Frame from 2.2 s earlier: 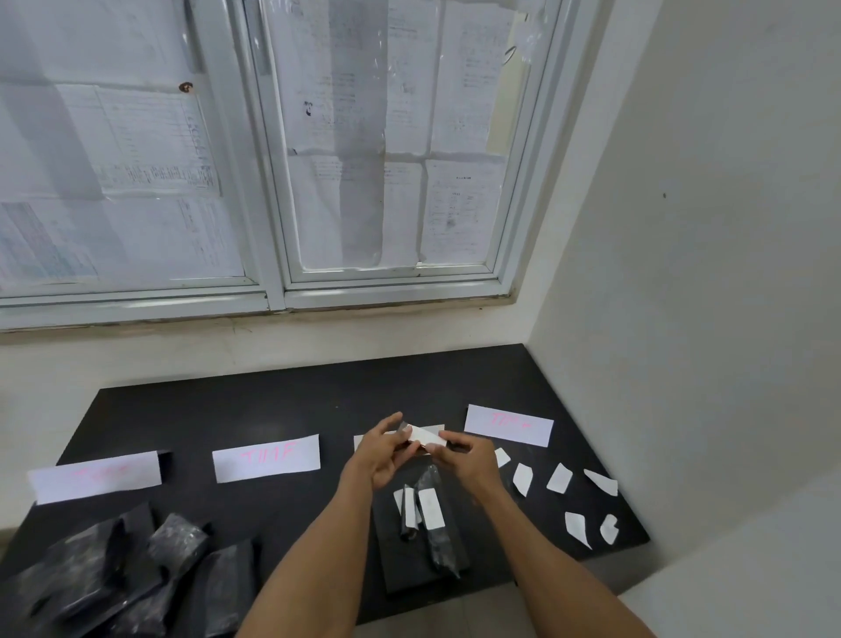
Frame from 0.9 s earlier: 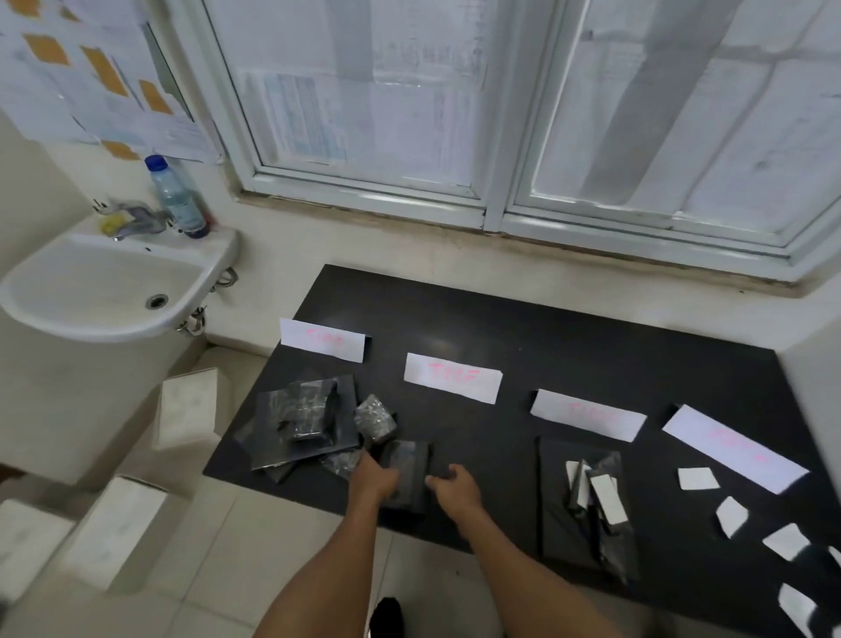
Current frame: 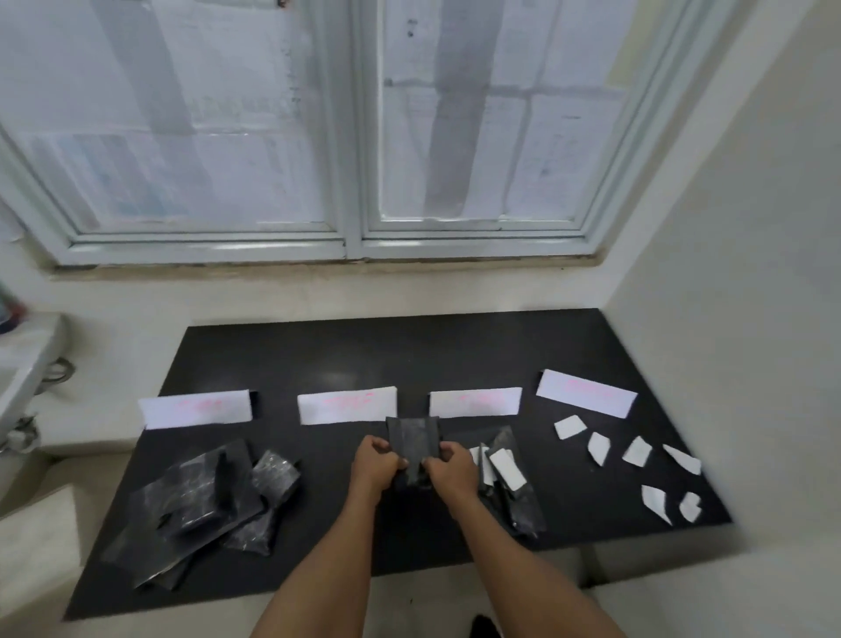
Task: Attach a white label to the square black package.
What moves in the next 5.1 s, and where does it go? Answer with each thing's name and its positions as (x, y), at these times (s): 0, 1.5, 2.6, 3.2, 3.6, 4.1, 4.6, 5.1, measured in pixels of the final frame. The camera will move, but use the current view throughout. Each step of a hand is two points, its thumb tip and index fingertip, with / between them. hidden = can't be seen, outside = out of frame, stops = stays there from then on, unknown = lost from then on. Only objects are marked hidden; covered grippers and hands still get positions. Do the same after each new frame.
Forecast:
square black package: (414, 450) (564, 448) (531, 398) (512, 391) (511, 387) (525, 396) (503, 417) (469, 444)
white label: (599, 447) (598, 444) (543, 390) (519, 380) (515, 383) (529, 391) (503, 410) (469, 443)
left hand: (404, 466)/(389, 451) (564, 443)/(555, 434) (535, 400)/(544, 401) (507, 396)/(518, 397) (533, 384)/(512, 384) (530, 419)/(533, 390) (526, 410)/(515, 416) (468, 440)/(472, 444)
right hand: (425, 461)/(432, 451) (606, 449)/(604, 453) (560, 410)/(553, 410) (530, 409)/(526, 406) (519, 415)/(518, 409) (546, 398)/(539, 382) (529, 393)/(544, 381) (483, 467)/(491, 430)

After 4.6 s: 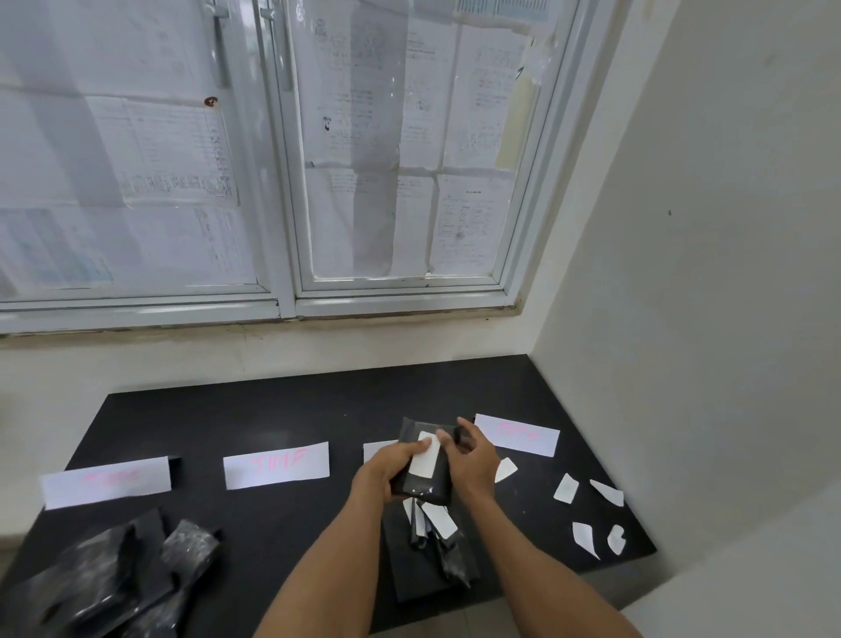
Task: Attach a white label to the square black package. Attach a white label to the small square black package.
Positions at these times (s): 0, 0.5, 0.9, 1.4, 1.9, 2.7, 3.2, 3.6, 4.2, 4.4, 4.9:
square black package: (424, 460) (397, 493) (384, 514) (362, 533) stops
small square black package: (189, 547) (189, 547) (189, 547) (189, 547) (186, 543) (211, 522) (412, 476) (528, 497) (535, 504) (526, 503) (504, 477)
white label: (424, 454) (397, 492) (385, 520) (362, 532) stops
white label: (585, 538) (585, 538) (585, 538) (585, 538) (585, 538) (585, 538) (585, 538) (585, 538) (582, 534) (577, 512) (513, 466)
left hand: (438, 449)/(432, 457) (390, 487)/(395, 490) (379, 515)/(373, 517) (358, 523)/(359, 536) (171, 557)/(163, 548) (197, 533)/(189, 521) (412, 488)/(401, 468) (532, 503)/(521, 483) (544, 500)/(529, 486) (536, 500)/(526, 483) (507, 450)/(506, 451)
right hand: (441, 433)/(457, 420) (405, 513)/(415, 475) (392, 535)/(392, 504) (372, 534)/(372, 518) (219, 560)/(226, 527) (215, 530)/(212, 525) (424, 485)/(424, 478) (544, 504)/(544, 501) (596, 526)/(592, 523) (595, 507)/(588, 509) (526, 455)/(524, 456)

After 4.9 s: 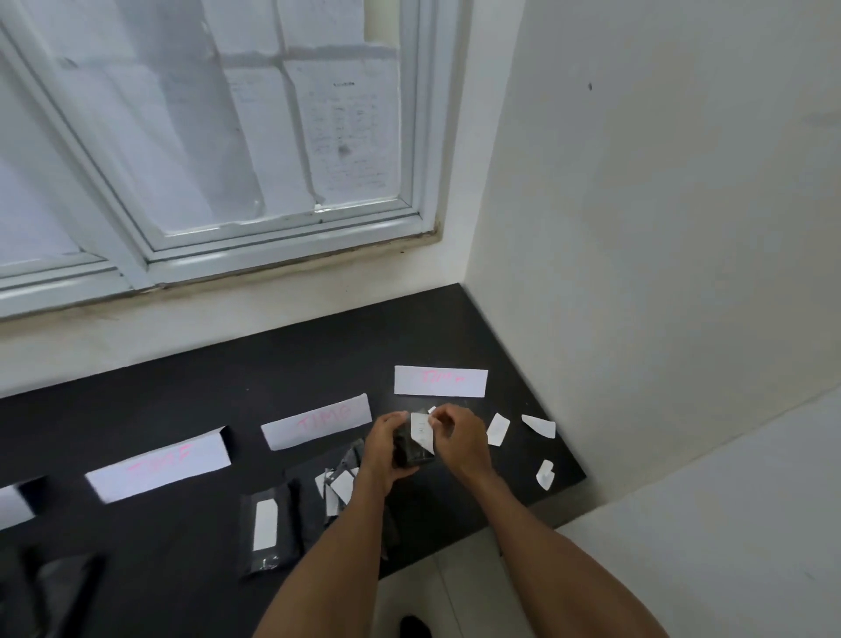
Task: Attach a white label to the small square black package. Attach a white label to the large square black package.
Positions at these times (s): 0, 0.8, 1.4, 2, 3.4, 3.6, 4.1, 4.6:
small square black package: (413, 445) (376, 452) (363, 444) (341, 431) (262, 527) (254, 524) stops
bubble-wrapped black package: outside outside outside outside outside outside outside (117, 466)
white label: (422, 431) (380, 437) (363, 442) (339, 428) (258, 529) (248, 526) stops
left hand: (409, 419)/(412, 418) (376, 452)/(368, 431) (354, 425)/(347, 428) (310, 420)/(319, 431) (28, 562)/(35, 568) outside outside (52, 510)/(49, 489)
right hand: (432, 420)/(431, 422) (385, 431)/(385, 433) (348, 475)/(385, 415) (326, 469)/(352, 429) (143, 564)/(201, 501) (8, 607)/(60, 549) outside (69, 500)/(102, 488)

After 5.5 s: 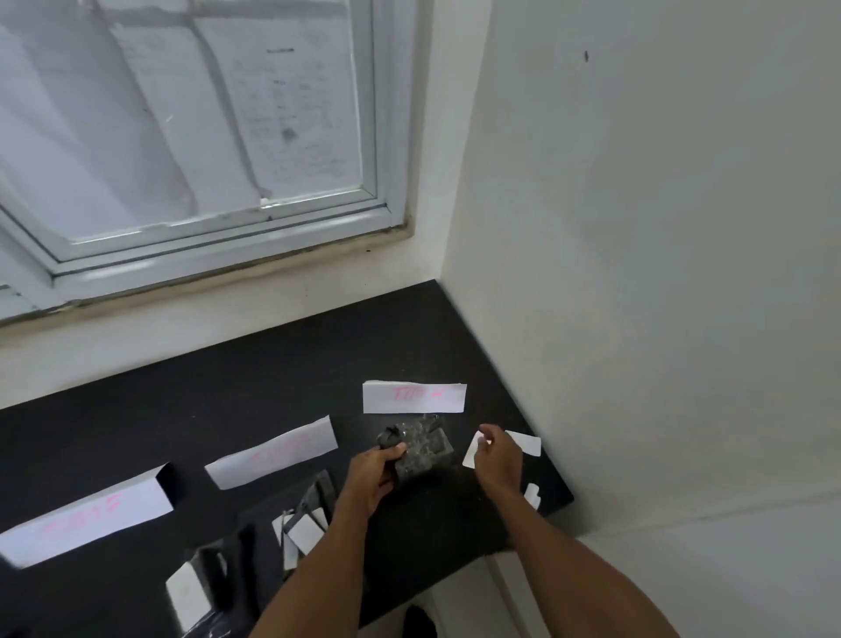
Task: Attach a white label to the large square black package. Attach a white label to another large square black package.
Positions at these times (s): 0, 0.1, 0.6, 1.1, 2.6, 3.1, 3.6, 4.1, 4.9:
bubble-wrapped black package: (418, 447) (422, 445) (419, 437) (403, 440) (72, 628) outside outside stops
large flat black package: outside outside outside outside outside outside outside outside (199, 512)
white label: (473, 450) (475, 451) (466, 441) (408, 429) (86, 601) outside stops
left hand: (407, 454)/(405, 451) (410, 452)/(409, 449) (410, 441)/(406, 436) (388, 443)/(386, 421) outside outside outside outside (103, 551)/(115, 558)
right hand: (483, 444)/(480, 434) (489, 443)/(485, 425) (496, 433)/(489, 431) (432, 423)/(425, 421) outside/(83, 606) outside outside outside (223, 513)/(248, 507)

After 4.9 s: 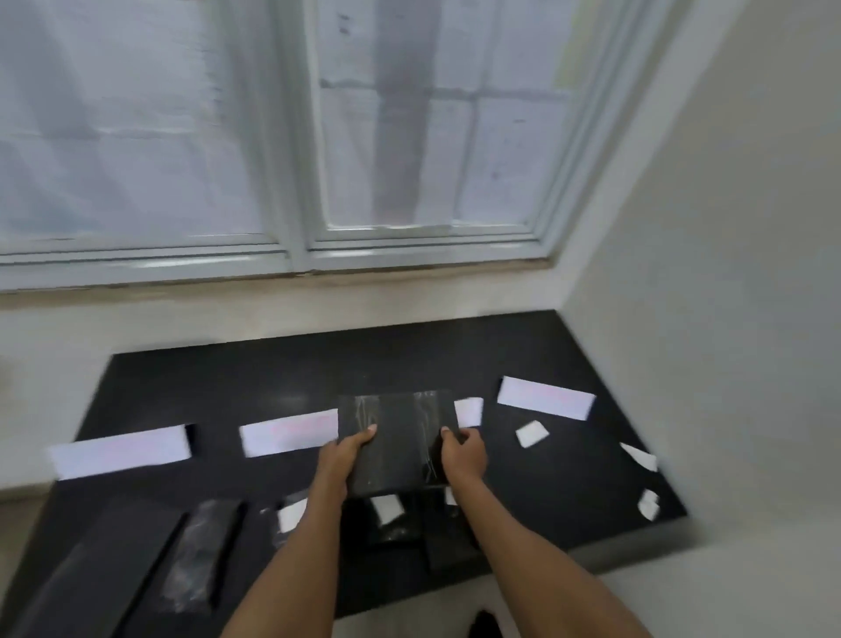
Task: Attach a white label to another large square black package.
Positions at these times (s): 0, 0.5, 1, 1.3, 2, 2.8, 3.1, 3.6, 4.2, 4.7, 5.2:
large flat black package: (390, 441) (562, 449) (566, 448) (560, 445) (508, 443) (451, 448) (452, 457) (445, 458) (439, 460) (404, 475) (357, 503)
white label: (648, 504) (647, 503) (646, 503) (638, 466) (530, 435) (482, 440) (466, 438) (458, 443) (446, 446) (407, 461) (360, 491)
left hand: (381, 430)/(374, 442) (557, 422)/(533, 431) (566, 423)/(550, 429) (560, 418)/(538, 427) (513, 427)/(507, 429) (447, 432)/(437, 437) (441, 442)/(433, 444) (435, 448)/(417, 450) (435, 466)/(392, 441) (393, 453)/(349, 458) (348, 500)/(279, 479)
right hand: (446, 430)/(454, 434) (652, 479)/(648, 475) (660, 489)/(659, 494) (647, 452)/(647, 454) (526, 423)/(533, 434) (480, 437)/(477, 449) (456, 449)/(452, 458) (466, 444)/(467, 438) (471, 444)/(504, 427) (427, 444)/(457, 429) (371, 494)/(405, 455)

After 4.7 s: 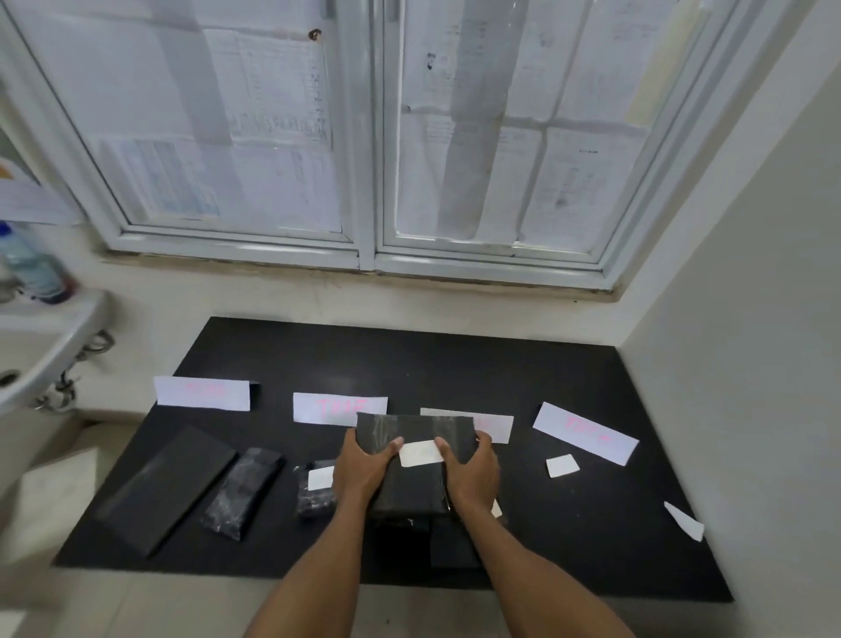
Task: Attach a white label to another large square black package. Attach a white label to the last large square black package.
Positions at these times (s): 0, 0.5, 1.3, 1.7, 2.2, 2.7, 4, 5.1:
large flat black package: (415, 464) (370, 481) (328, 494) (333, 487) stops
large flat black package: (167, 488) (167, 488) (167, 488) (134, 474) (131, 482) (197, 421) (527, 430) (506, 421)
white label: (420, 453) (374, 471) (333, 483) stops
white label: (562, 466) (562, 466) (562, 466) (562, 466) (562, 466) (562, 466) (565, 465) (518, 402)
left hand: (405, 437)/(369, 435) (361, 472)/(309, 441) (284, 474)/(271, 462) (132, 504)/(95, 510) (110, 514)/(95, 530) (178, 437)/(170, 438) (501, 433)/(494, 424) (491, 410)/(480, 418)
right hand: (439, 437)/(472, 433) (382, 473)/(422, 448) (351, 465)/(383, 458) (249, 459)/(261, 437) (178, 459)/(210, 429) (254, 410)/(264, 402) (590, 470)/(592, 463) (541, 399)/(539, 400)

